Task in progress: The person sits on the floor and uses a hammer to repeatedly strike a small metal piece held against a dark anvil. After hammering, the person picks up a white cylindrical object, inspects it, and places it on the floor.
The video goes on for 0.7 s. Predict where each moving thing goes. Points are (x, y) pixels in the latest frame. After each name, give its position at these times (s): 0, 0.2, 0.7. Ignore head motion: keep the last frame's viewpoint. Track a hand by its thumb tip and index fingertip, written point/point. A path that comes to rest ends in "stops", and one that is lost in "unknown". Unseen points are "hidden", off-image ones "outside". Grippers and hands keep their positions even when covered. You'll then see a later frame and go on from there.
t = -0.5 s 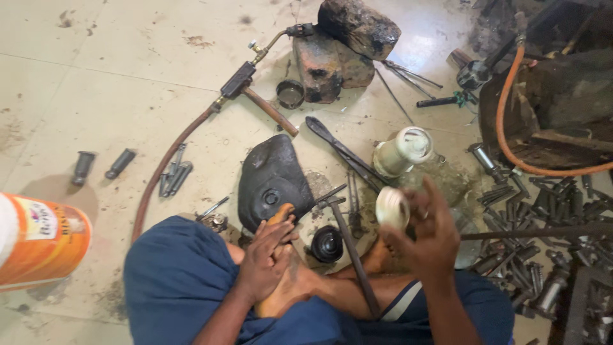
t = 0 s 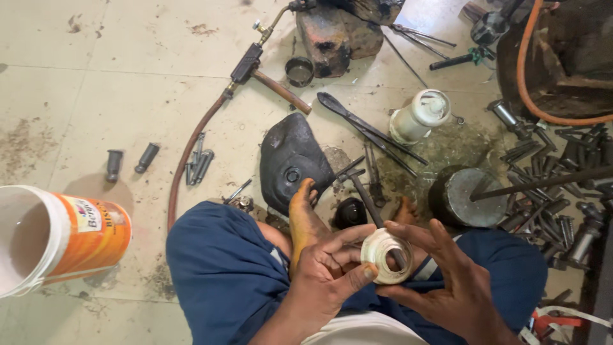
white ridged hollow cylindrical piece: (386, 256) (382, 265) (383, 270)
left hand: (371, 271)/(374, 232) (369, 279)/(368, 236) (374, 297)/(361, 244)
right hand: (383, 296)/(432, 221) (381, 311)/(410, 232) (396, 306)/(404, 261)

